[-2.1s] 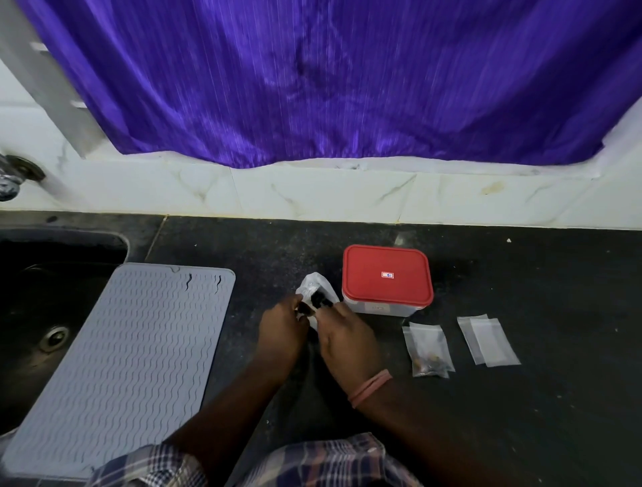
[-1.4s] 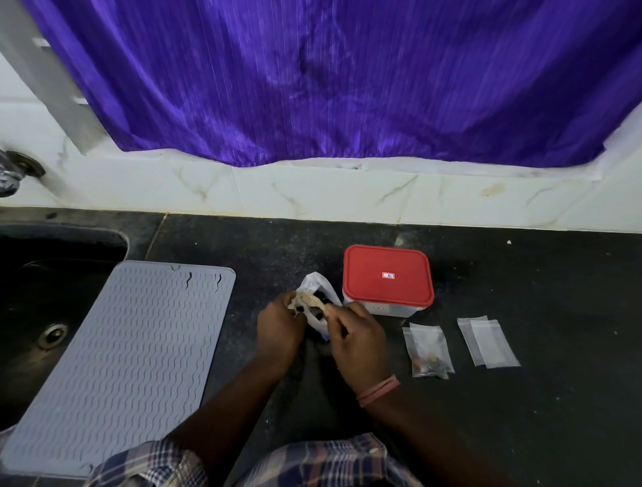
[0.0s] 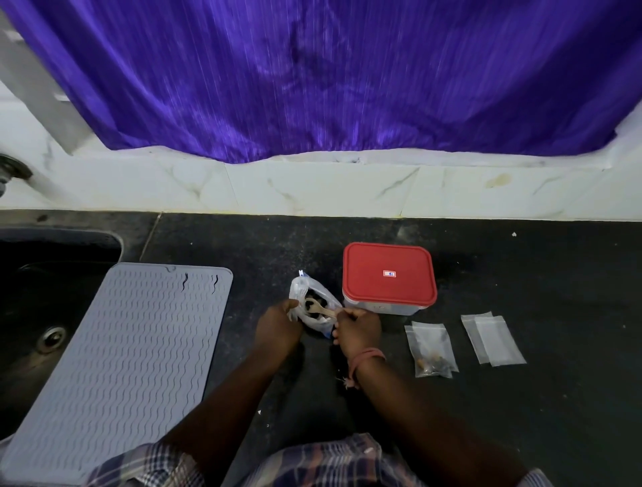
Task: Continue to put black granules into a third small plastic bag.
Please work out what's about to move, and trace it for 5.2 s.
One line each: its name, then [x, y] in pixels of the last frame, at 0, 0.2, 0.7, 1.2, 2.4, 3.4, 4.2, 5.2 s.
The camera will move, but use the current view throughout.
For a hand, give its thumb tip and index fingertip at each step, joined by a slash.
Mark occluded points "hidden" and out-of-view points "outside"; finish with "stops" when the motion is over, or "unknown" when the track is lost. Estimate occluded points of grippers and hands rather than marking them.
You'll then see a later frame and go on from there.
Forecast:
small clear zip bag: [295, 313] [290, 313] [291, 322] [289, 319] [285, 326] [319, 321] [300, 336] [363, 335]
left hand: [296, 323]/[294, 301] [290, 321]/[292, 299] [289, 324]/[289, 305] [289, 324]/[297, 310] [278, 312]/[281, 301] [317, 295]/[323, 294] [301, 313]/[306, 312] [353, 311]/[358, 313]
right hand: [341, 313]/[333, 314] [350, 317]/[342, 318] [342, 309]/[333, 316] [330, 316]/[322, 324] [321, 320]/[320, 308] [333, 293]/[333, 294] [324, 317]/[317, 318] [383, 311]/[381, 321]

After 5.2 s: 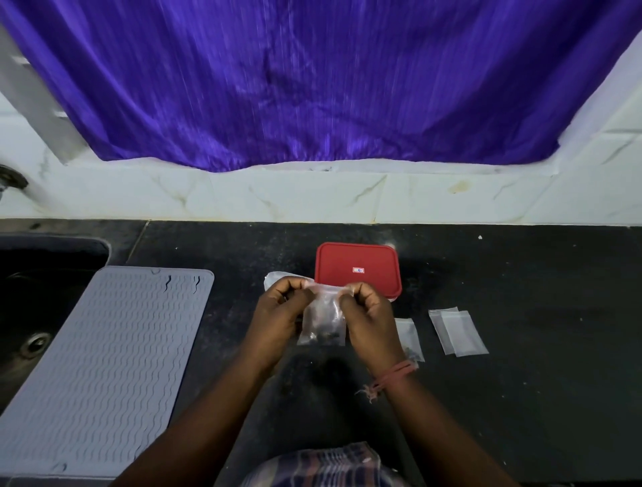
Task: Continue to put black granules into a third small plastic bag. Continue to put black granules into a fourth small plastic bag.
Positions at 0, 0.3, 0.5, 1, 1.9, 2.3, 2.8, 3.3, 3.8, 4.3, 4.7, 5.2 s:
small clear zip bag: [323, 315] [323, 322] [339, 327] [365, 337] [368, 332] [369, 334] hidden hidden hidden [370, 334] stops
small clear zip bag: [464, 333] [464, 333] [464, 333] [464, 333] [465, 322] [471, 322] [366, 327] [341, 310] [319, 295] [306, 304] [290, 315] [275, 319]
left hand: [314, 294]/[318, 295] [319, 298]/[324, 303] [334, 309]/[337, 311] [363, 323]/[362, 325] [378, 339]/[353, 310] [375, 344]/[367, 330] [367, 299]/[360, 315] [327, 305]/[331, 303] [311, 301]/[315, 303] [303, 308]/[307, 297] [282, 314]/[290, 312] [259, 311]/[269, 308]
right hand: [341, 294]/[340, 303] [339, 299]/[338, 308] [354, 309]/[356, 319] [387, 348]/[383, 341] [464, 341]/[465, 339] [463, 337]/[468, 340] [364, 352]/[366, 348] [338, 317]/[344, 318] [318, 310]/[314, 316] [316, 306]/[310, 300] [296, 308]/[295, 307] [308, 302]/[306, 292]

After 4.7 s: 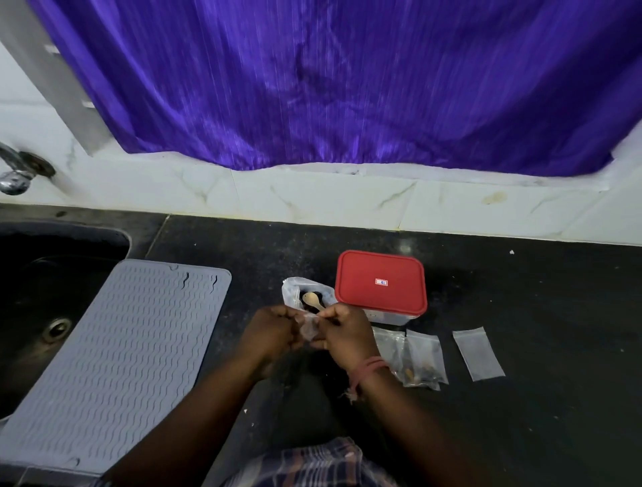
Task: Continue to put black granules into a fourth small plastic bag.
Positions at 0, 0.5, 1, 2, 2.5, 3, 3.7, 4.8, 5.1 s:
small wooden spoon: [315, 302] [317, 304] [318, 312] [312, 322] [318, 313] [321, 319] [321, 320] [312, 314] [305, 319]
white plastic bag of black granules: [307, 295] [307, 295] [308, 297] [305, 307] [305, 309] [303, 312] [305, 311] [297, 312] [297, 312]
small clear zip bag: [309, 327] [293, 327] [309, 358] [293, 355] [291, 345] [295, 353] [297, 345] [265, 335] [273, 336]
left hand: [302, 326]/[310, 324] [277, 319]/[288, 316] [314, 312]/[322, 328] [300, 325]/[295, 338] [294, 316]/[287, 323] [305, 329]/[304, 335] [301, 327]/[302, 328] [267, 324]/[268, 321] [267, 314]/[274, 313]
right hand: [316, 320]/[315, 319] [329, 314]/[326, 302] [312, 308]/[312, 326] [321, 327]/[320, 329] [328, 321]/[327, 322] [334, 323]/[328, 328] [333, 330]/[329, 336] [333, 315]/[325, 322] [323, 319]/[314, 324]

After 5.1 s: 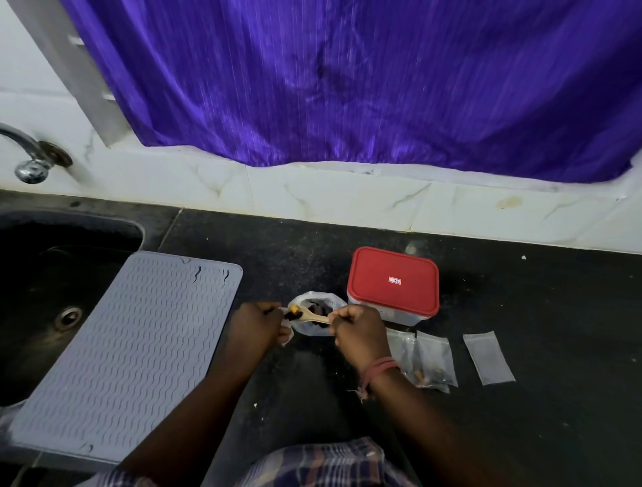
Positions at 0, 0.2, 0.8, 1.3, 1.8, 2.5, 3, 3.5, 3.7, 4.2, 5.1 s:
small wooden spoon: [315, 317] [313, 317] [295, 313] [341, 306] [337, 322] [344, 320] [324, 310] [316, 311] [312, 313] [336, 315] [339, 328]
white plastic bag of black granules: [317, 312] [317, 312] [317, 312] [317, 312] [325, 311] [329, 305] [329, 305] [329, 305] [329, 305] [330, 309] [325, 319]
small clear zip bag: [286, 332] [289, 335] [293, 319] [294, 336] [315, 352] [306, 345] [297, 332] [302, 327] [300, 328] [313, 320] [319, 353]
left hand: [279, 311]/[286, 310] [278, 316]/[290, 320] [280, 320]/[286, 329] [285, 314]/[288, 330] [311, 326]/[308, 344] [300, 319]/[303, 331] [290, 312]/[292, 328] [292, 317]/[299, 328] [290, 316]/[298, 323] [314, 320]/[315, 310] [314, 338]/[320, 315]
right hand: [335, 317]/[326, 322] [330, 320]/[321, 322] [307, 337]/[300, 333] [360, 314]/[356, 320] [350, 331]/[345, 335] [368, 328]/[358, 330] [348, 313]/[341, 316] [320, 339]/[313, 327] [324, 332]/[315, 320] [351, 339]/[348, 334] [358, 331]/[350, 333]

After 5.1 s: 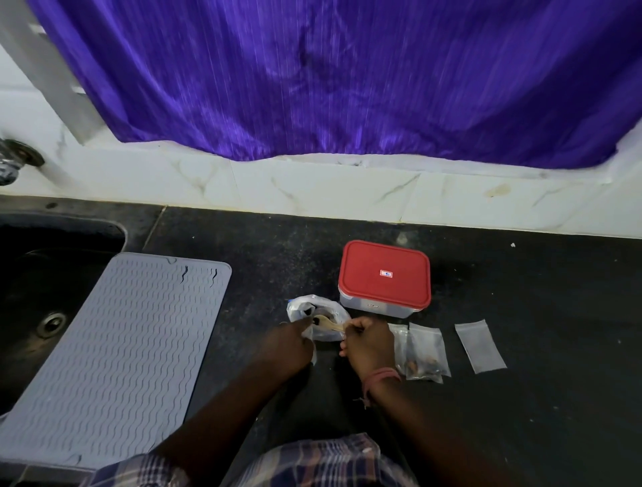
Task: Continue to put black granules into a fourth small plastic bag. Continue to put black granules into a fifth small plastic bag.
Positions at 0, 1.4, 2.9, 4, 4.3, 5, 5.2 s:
small wooden spoon: [332, 324] [304, 306] hidden [320, 312] stops
white plastic bag of black granules: [317, 316] [315, 300] stops
small clear zip bag: [312, 350] [290, 319] [320, 319] [380, 367] [390, 381] [399, 353] [400, 354]
small clear zip bag: [480, 346] [480, 346] [480, 346] [480, 346] [480, 346] [480, 346] [477, 334]
left hand: [307, 335]/[312, 311] [286, 312]/[278, 308] [318, 299]/[322, 296] [387, 351]/[392, 352] [396, 369]/[397, 373] [391, 328]/[394, 327] [400, 334]/[397, 317]
right hand: [351, 326]/[343, 328] [320, 322]/[313, 313] [339, 301]/[338, 291] [410, 355]/[411, 365] [417, 371]/[418, 380] [440, 343]/[428, 334] [465, 346]/[473, 347]

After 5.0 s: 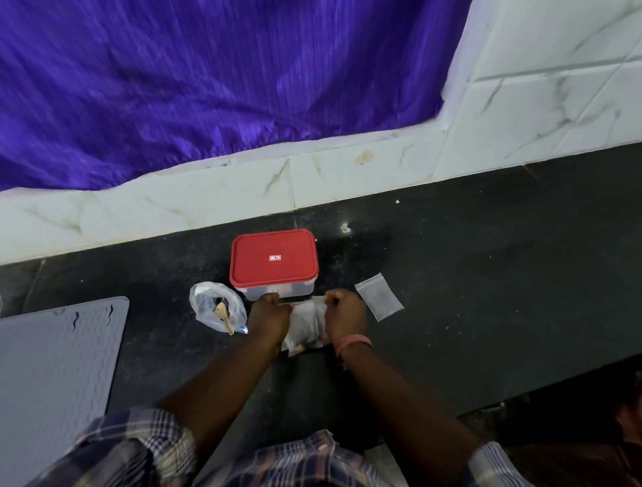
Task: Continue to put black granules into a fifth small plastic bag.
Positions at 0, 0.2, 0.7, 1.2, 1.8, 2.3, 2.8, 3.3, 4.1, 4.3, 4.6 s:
small wooden spoon: [224, 316] [224, 316] [224, 316] [224, 316] [224, 316] [224, 316] [224, 312] [228, 306] [223, 308] [212, 314] [209, 318]
white plastic bag of black granules: [218, 307] [218, 307] [218, 307] [218, 307] [218, 307] [218, 307] [218, 307] [218, 307] [209, 311] [207, 313] [206, 318]
small clear zip bag: [379, 297] [372, 286] [328, 301] [289, 297] [228, 320] [198, 328] [175, 335] [177, 341] [187, 344] [184, 350] [182, 355]
left hand: [286, 306]/[291, 304] [293, 307]/[292, 293] [315, 290]/[314, 304] [275, 299]/[277, 304] [222, 337]/[223, 311] [176, 318]/[184, 312] [155, 344]/[167, 331] [169, 316]/[169, 322] [182, 306]/[180, 299] [180, 304]/[182, 310] [178, 307]/[180, 315]
right hand: [333, 304]/[323, 300] [360, 300]/[369, 299] [336, 313]/[329, 311] [287, 310]/[288, 308] [235, 328]/[241, 338] [199, 331]/[196, 323] [211, 315]/[223, 318] [226, 313]/[219, 309] [218, 309]/[220, 311] [211, 319]/[204, 311] [220, 332]/[206, 315]

